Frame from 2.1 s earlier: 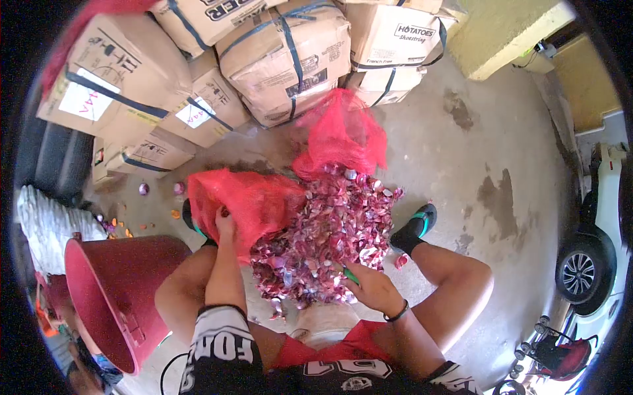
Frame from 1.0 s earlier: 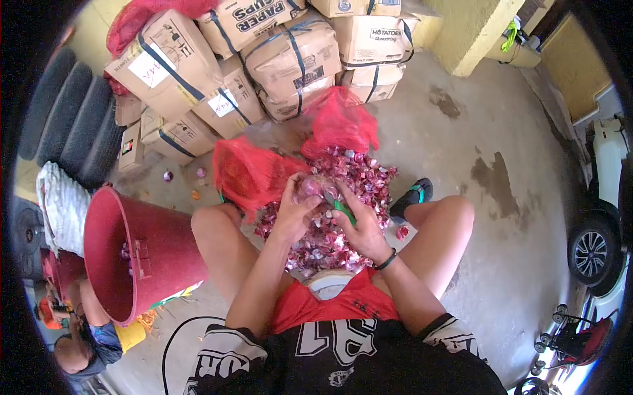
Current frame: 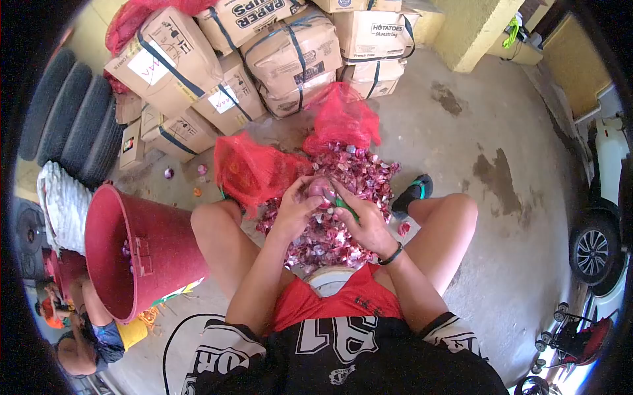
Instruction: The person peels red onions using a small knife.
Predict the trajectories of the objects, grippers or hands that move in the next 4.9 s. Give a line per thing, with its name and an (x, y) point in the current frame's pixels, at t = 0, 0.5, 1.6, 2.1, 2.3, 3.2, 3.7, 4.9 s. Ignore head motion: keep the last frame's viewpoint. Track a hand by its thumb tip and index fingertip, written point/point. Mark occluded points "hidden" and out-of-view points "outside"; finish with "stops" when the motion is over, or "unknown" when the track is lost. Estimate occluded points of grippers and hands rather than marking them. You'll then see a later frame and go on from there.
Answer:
small green-handled knife: (337, 201) (343, 198) (336, 197) (342, 199) (356, 202) (377, 184) (352, 196) (370, 185)
red onion: (318, 192) (327, 196) (321, 188) (321, 191) (324, 193) (328, 213) (327, 200) (318, 184)
left hand: (320, 198)/(319, 180) (323, 196)/(326, 180) (323, 193)/(315, 178) (323, 194)/(316, 177) (321, 201)/(320, 179) (319, 209)/(331, 192) (331, 211)/(329, 187) (315, 186)/(311, 169)
right hand: (339, 211)/(337, 182) (347, 204)/(340, 189) (337, 208)/(342, 182) (345, 201)/(340, 184) (358, 191)/(348, 176) (378, 177)/(376, 167) (339, 207)/(350, 192) (361, 190)/(364, 182)

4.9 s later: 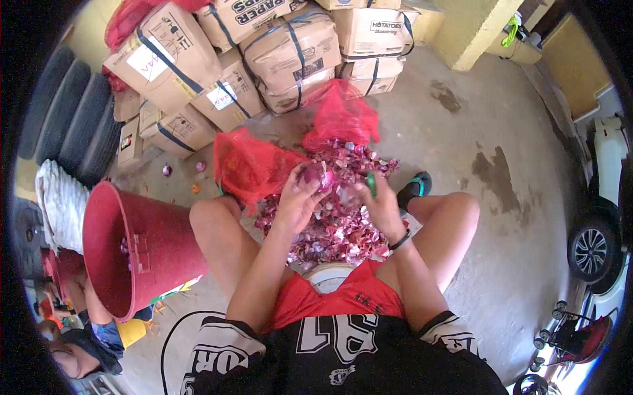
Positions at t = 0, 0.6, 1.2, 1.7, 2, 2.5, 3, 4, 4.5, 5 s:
small green-handled knife: (370, 181) (349, 184) (335, 192) (339, 189) (341, 187) (354, 180) (350, 183) (341, 193) (338, 194) (350, 186)
left hand: (314, 181)/(311, 164) (327, 194)/(314, 169) (307, 177)/(304, 166) (325, 186)/(318, 171) (326, 187)/(317, 170) (330, 191)/(322, 167) (324, 189)/(309, 162) (322, 191)/(315, 168) (318, 193)/(307, 169) (316, 192)/(308, 168)
right hand: (361, 185)/(364, 177) (348, 192)/(350, 167) (336, 202)/(339, 179) (341, 200)/(342, 173) (345, 194)/(342, 173) (357, 186)/(353, 170) (349, 193)/(354, 168) (343, 203)/(341, 174) (341, 205)/(339, 177) (353, 194)/(348, 173)

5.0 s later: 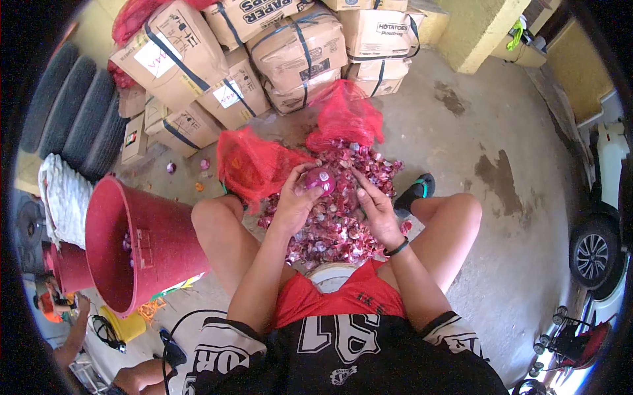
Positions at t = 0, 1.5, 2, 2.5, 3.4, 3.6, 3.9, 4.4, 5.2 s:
small green-handled knife: (355, 185) (364, 178) (359, 188) (353, 179) (348, 193) (351, 190) (339, 194) (339, 195) (356, 207)
left hand: (321, 190)/(314, 166) (300, 174)/(297, 170) (303, 175)/(300, 170) (273, 168)/(274, 165) (328, 192)/(323, 168) (325, 185)/(329, 174) (331, 190)/(322, 166) (329, 198)/(317, 171) (322, 191)/(323, 174)
right hand: (358, 193)/(353, 172) (354, 179)/(354, 167) (349, 192)/(358, 190) (345, 184)/(351, 170) (352, 205)/(351, 183) (355, 198)/(353, 176) (342, 206)/(345, 182) (342, 205)/(343, 177) (353, 196)/(342, 181)

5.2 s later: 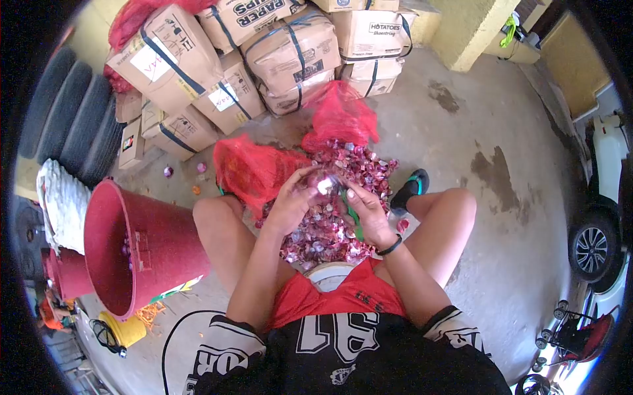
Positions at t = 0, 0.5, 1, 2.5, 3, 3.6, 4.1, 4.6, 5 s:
small green-handled knife: (350, 204) (353, 205) (378, 190) (341, 180) (355, 186) (372, 181) (370, 179) (342, 192) (340, 191)
left hand: (317, 189)/(317, 172) (324, 194)/(323, 175) (320, 203)/(320, 178) (320, 185)/(309, 165) (324, 195)/(323, 172) (336, 203)/(327, 177) (335, 209)/(329, 177) (317, 186)/(310, 167) (324, 193)/(317, 175)
right hand: (347, 194)/(336, 179) (352, 190)/(339, 179) (377, 172)/(370, 161) (342, 191)/(340, 170) (343, 189)/(348, 170) (356, 183)/(364, 176) (361, 182)/(369, 176) (346, 202)/(346, 177) (341, 203)/(340, 175)

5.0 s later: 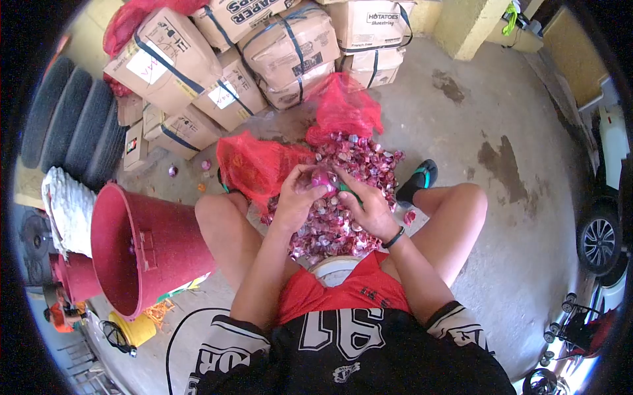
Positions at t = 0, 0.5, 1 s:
small green-handled knife: (340, 185) (357, 177) (339, 188)
right hand: (342, 197)/(339, 169) (358, 183)/(357, 158) (342, 200)/(339, 169)

